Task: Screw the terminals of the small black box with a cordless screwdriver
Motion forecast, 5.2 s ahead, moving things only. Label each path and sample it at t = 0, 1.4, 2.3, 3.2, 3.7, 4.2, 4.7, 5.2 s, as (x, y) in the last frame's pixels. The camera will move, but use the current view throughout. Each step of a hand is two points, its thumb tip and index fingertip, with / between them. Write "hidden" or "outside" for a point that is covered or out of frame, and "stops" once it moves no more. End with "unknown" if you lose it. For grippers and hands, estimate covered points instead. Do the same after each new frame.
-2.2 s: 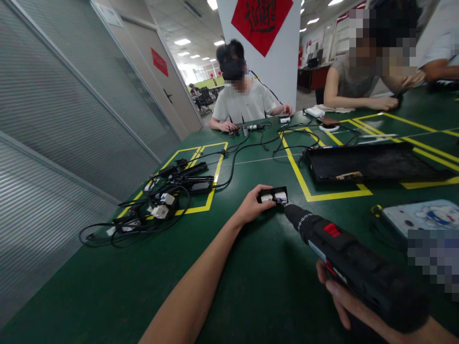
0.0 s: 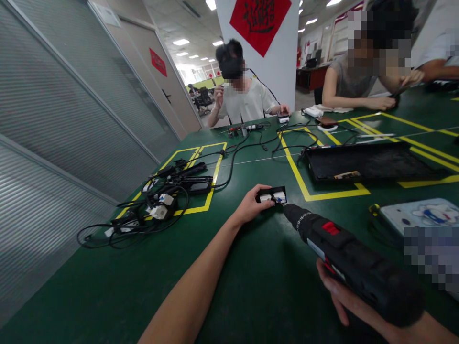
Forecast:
right hand: (318, 287)/(329, 296) (322, 280)/(329, 287) (326, 290)/(327, 284) (324, 286)/(324, 274) (320, 291)/(320, 282) (321, 292)/(321, 280) (319, 287)/(317, 273) (319, 282)/(316, 263)

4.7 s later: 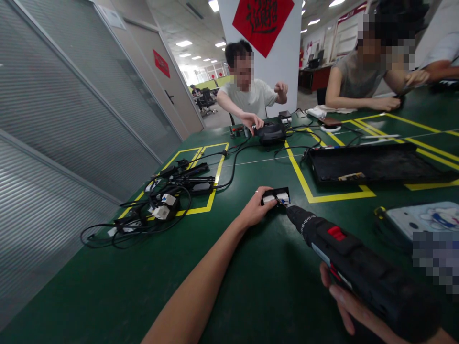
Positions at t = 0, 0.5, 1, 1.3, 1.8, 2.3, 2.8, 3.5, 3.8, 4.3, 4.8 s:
right hand: (324, 292)/(322, 277) (324, 286)/(321, 266) (321, 289)/(316, 269) (318, 285)/(322, 285) (319, 280)/(319, 283) (319, 285)/(316, 268) (329, 290)/(324, 275) (327, 287)/(329, 279) (318, 283)/(322, 283) (332, 287)/(331, 286) (318, 283)/(322, 277)

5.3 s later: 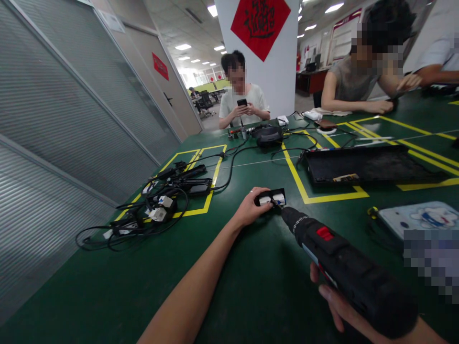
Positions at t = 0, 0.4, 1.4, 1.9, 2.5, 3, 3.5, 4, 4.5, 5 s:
black and red cordless screwdriver: (343, 266) (350, 267) hidden hidden (339, 269) (340, 256) (340, 255) (338, 254) stops

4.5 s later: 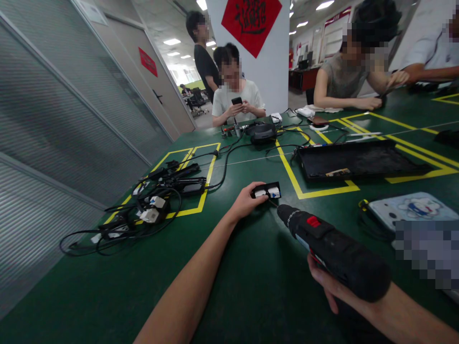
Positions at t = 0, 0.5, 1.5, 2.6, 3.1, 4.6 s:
right hand: (315, 268)/(315, 266) (316, 270)/(314, 254) (310, 268)/(314, 261) (310, 266)/(313, 235) (310, 263)/(314, 238) (314, 265)/(312, 263)

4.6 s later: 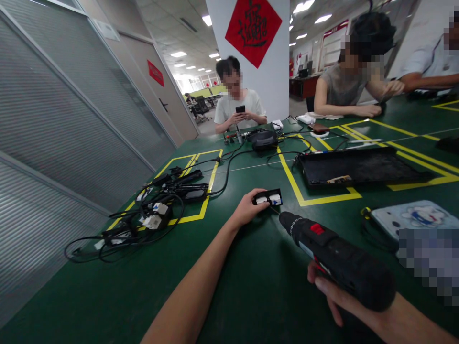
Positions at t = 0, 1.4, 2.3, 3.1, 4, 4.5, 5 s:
right hand: (316, 275)/(314, 273) (311, 277)/(309, 273) (310, 281)/(316, 285) (310, 278)/(316, 278) (316, 277)/(310, 257) (314, 277)/(312, 228) (321, 272)/(316, 223)

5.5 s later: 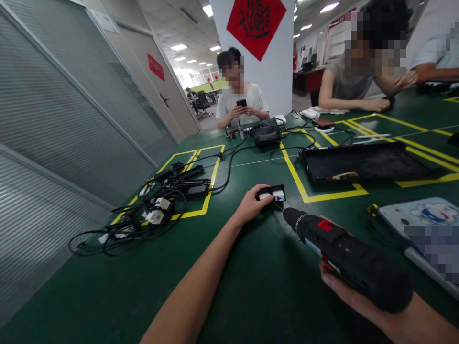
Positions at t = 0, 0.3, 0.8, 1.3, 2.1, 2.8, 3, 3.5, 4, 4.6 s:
right hand: (330, 267)/(322, 221) (329, 266)/(324, 222) (329, 266)/(325, 221) (326, 269)/(322, 223) (325, 269)/(323, 220) (326, 267)/(322, 223) (322, 267)/(320, 223) (323, 267)/(323, 223) (324, 264)/(325, 223) (331, 268)/(323, 240)

